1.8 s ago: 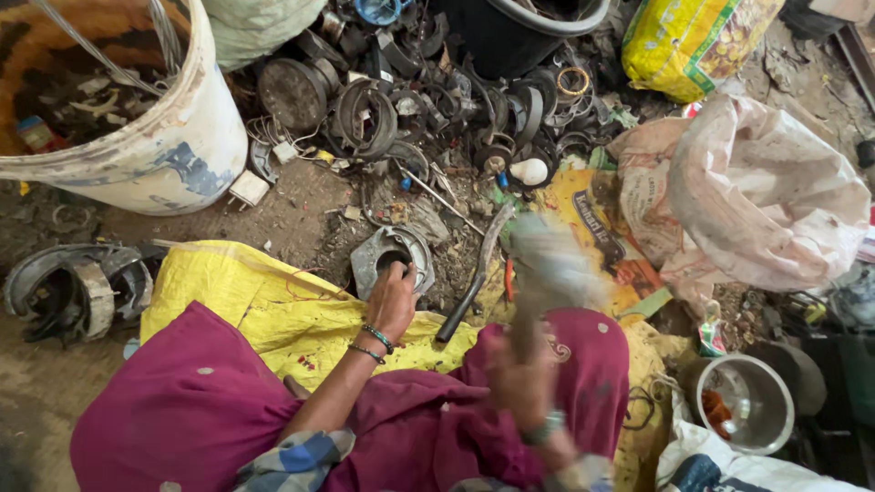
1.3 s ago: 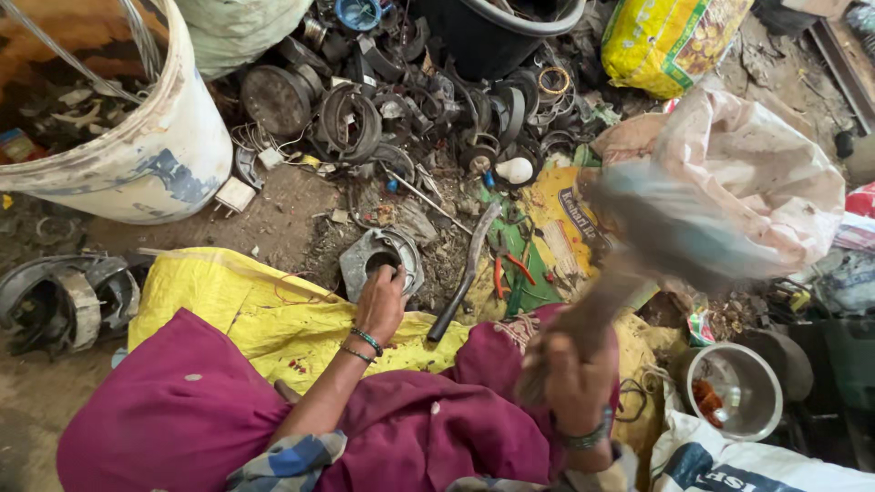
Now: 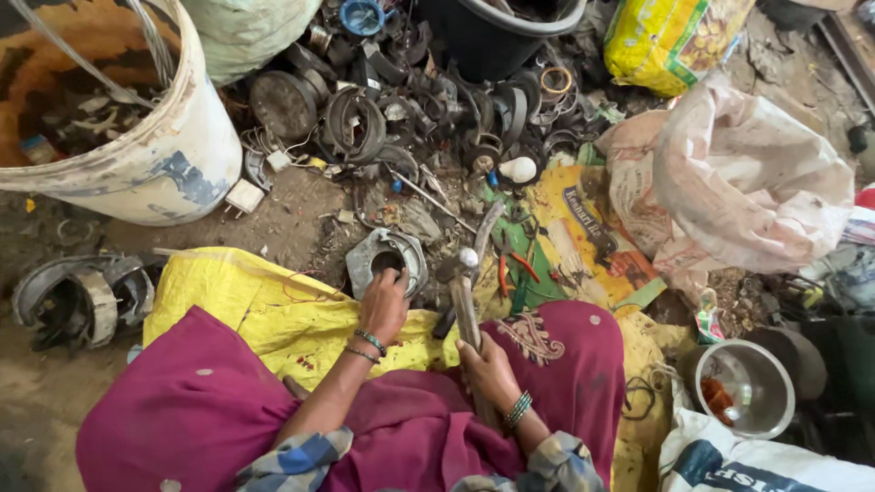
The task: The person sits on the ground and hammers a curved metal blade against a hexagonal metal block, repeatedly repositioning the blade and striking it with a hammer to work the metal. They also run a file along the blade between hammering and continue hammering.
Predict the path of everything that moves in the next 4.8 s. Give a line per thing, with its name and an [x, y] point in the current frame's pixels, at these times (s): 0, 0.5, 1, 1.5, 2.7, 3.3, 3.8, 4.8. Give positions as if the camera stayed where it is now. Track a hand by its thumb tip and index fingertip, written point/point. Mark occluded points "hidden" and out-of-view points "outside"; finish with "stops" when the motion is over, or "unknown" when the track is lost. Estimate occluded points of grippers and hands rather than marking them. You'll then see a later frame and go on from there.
wooden-handled hammer: [463, 303] [471, 309] [474, 312] [474, 311] [491, 285] [469, 295] [569, 274] [468, 296]
curved metal motor piece: [402, 254] [398, 269] [394, 276] [402, 268] [409, 261] [406, 261] [406, 264] [395, 262]
left hand: [407, 298]/[408, 272] [408, 277]/[402, 259] [398, 260]/[392, 252] [403, 308]/[393, 278] [411, 306]/[405, 278] [409, 303]/[404, 279] [410, 309]/[404, 285] [399, 299]/[391, 278]
right hand: [460, 346]/[465, 354] [470, 328]/[469, 342] [472, 330]/[472, 345] [471, 330]/[472, 345] [481, 333]/[487, 328] [461, 342]/[469, 334] [512, 315]/[518, 307] [462, 340]/[466, 336]

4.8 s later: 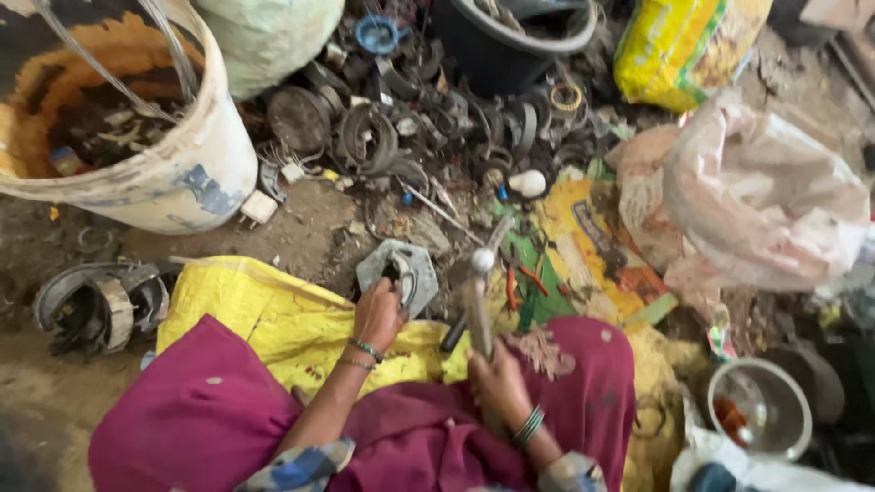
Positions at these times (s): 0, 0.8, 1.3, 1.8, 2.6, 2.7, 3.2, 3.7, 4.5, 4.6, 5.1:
wooden-handled hammer: [476, 309] [474, 312] [630, 287] [516, 306] [496, 297] [543, 283] [469, 320] [643, 290] [568, 291] [629, 304] [488, 317]
left hand: [407, 310]/[399, 289] [409, 312]/[403, 285] [412, 318]/[412, 290] [410, 317]/[412, 289] [410, 319]/[414, 286] [410, 315]/[416, 287] [399, 301]/[395, 279] [414, 315]/[418, 287] [416, 313]/[417, 299] stops
right hand: [469, 353]/[473, 349] [468, 361]/[477, 361] [543, 332]/[544, 326] [503, 356]/[503, 342] [485, 348]/[490, 339] [517, 335]/[519, 329] [463, 355]/[474, 354] [566, 333]/[567, 326] [533, 349]/[540, 339] [558, 345]/[558, 338] [483, 361]/[488, 350]

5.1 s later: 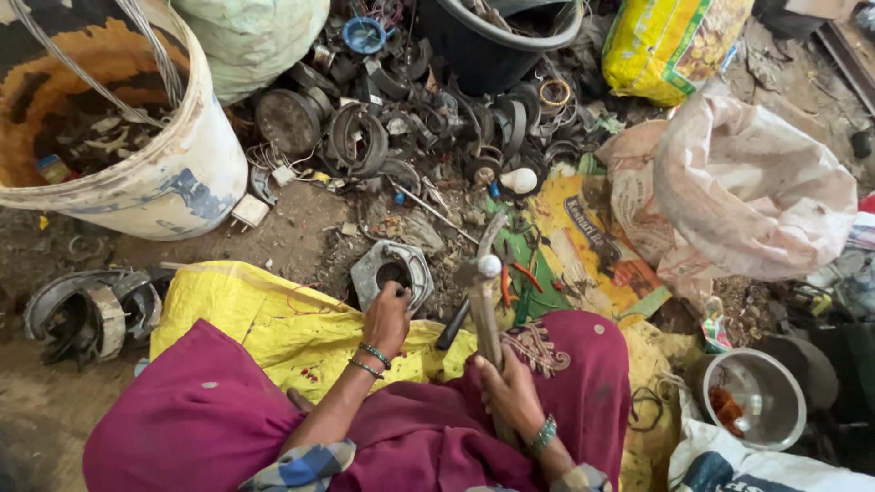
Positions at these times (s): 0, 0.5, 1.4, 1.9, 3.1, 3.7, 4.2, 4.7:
wooden-handled hammer: [484, 314] [528, 305] [456, 317] [591, 283] [472, 318] [534, 297] [476, 307] [506, 257]
curved metal motor piece: [406, 260] [406, 264] [405, 262] [404, 262] [404, 259] [406, 263] [381, 258] [376, 252]
left hand: [408, 306]/[410, 293] [412, 318]/[410, 302] [414, 314]/[409, 302] [416, 313]/[411, 301] [412, 306]/[408, 294] [416, 313]/[410, 301] [392, 299]/[384, 287] [373, 299]/[369, 273]
right hand: [480, 358]/[485, 347] [499, 349]/[508, 335] [462, 353]/[475, 348] [543, 342]/[545, 331] [469, 371]/[475, 367] [502, 346]/[510, 332] [475, 331]/[470, 344] [515, 232]/[512, 245]

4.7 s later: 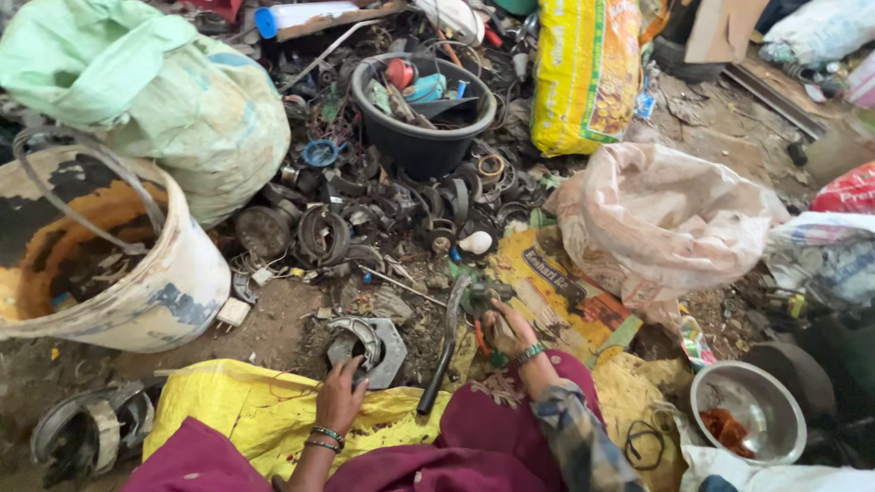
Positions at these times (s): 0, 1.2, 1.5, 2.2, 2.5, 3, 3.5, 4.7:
wooden-handled hammer: [484, 314] [485, 317] [488, 311] [538, 317] stops
curved metal motor piece: [362, 332] [357, 325] [357, 325] [359, 329] [361, 329] [341, 335] [358, 341] [382, 351]
curved sickle blade with black handle: [448, 339] [448, 339] [448, 339] [448, 339] [452, 332] [455, 332] [470, 319] [419, 318]
left hand: [366, 379]/[359, 354] [360, 386]/[359, 362] [361, 388]/[359, 364] [375, 364]/[361, 346] [392, 352]/[364, 323] [335, 348]/[334, 327] [328, 340]/[344, 343] [377, 370]/[369, 346]
right hand: [489, 289]/[488, 303] [446, 357]/[462, 320] [483, 309]/[489, 297] [486, 316]/[480, 310] [428, 373]/[444, 347] [433, 377]/[449, 356] [472, 340]/[464, 349] [442, 409]/[449, 376]

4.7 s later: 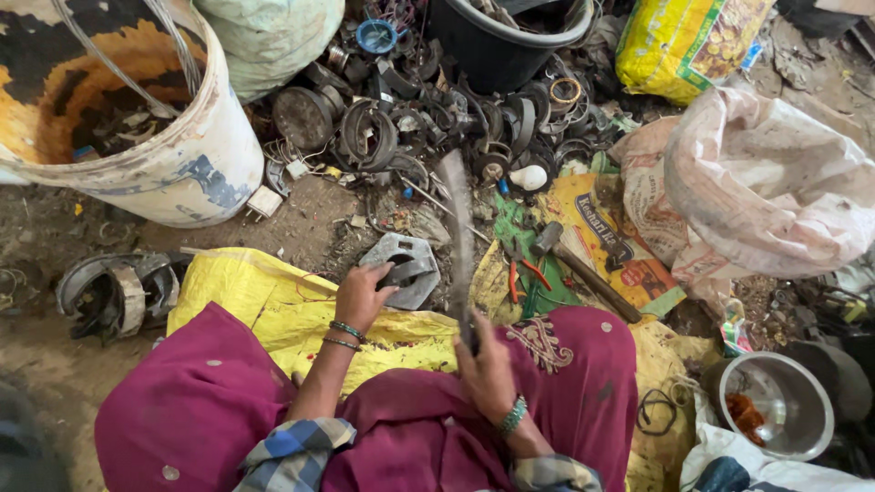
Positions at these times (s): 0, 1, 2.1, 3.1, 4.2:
curved sickle blade with black handle: [462, 246] [545, 246] [631, 212] [434, 270] [689, 192]
right hand: [459, 339]/[472, 309] [488, 318]/[493, 303] [528, 299]/[532, 284] [450, 332]/[458, 319] [522, 300]/[525, 295]

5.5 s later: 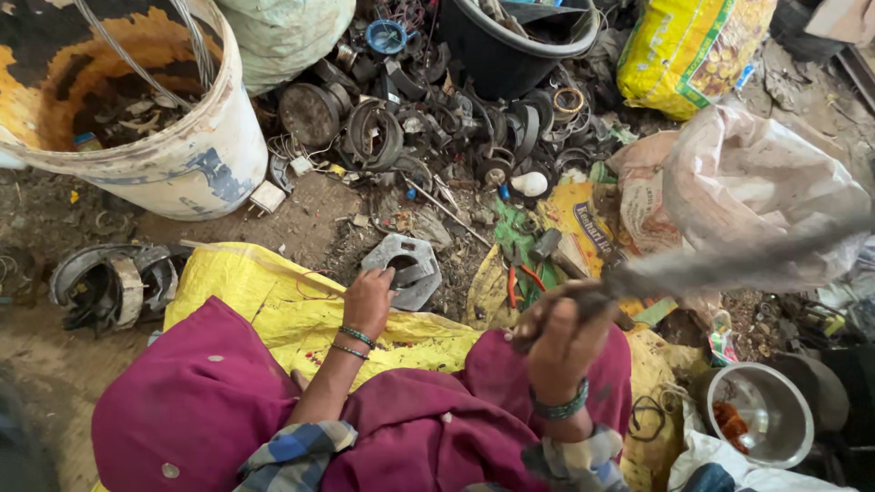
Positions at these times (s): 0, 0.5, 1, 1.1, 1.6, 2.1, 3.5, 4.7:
curved metal motor piece: [410, 275] [410, 273] [409, 279] [409, 279] [408, 273] [411, 276] [410, 274] [377, 259]
curved sickle blade with black handle: [711, 267] [491, 226] [451, 254] [481, 231] [444, 282] [670, 262] [698, 278] [451, 280]
left hand: [397, 294]/[393, 271] [395, 292]/[393, 271] [394, 291]/[396, 277] [394, 293]/[397, 277] [389, 291]/[389, 270] [396, 297]/[392, 278] [399, 296]/[391, 273] [392, 267]/[380, 256]
right hand: [564, 306]/[561, 297] [486, 315]/[492, 309] [455, 332]/[465, 323] [478, 320]/[488, 311] [460, 336]/[469, 331] [505, 326]/[510, 313] [520, 323]/[519, 317] [457, 334]/[468, 342]

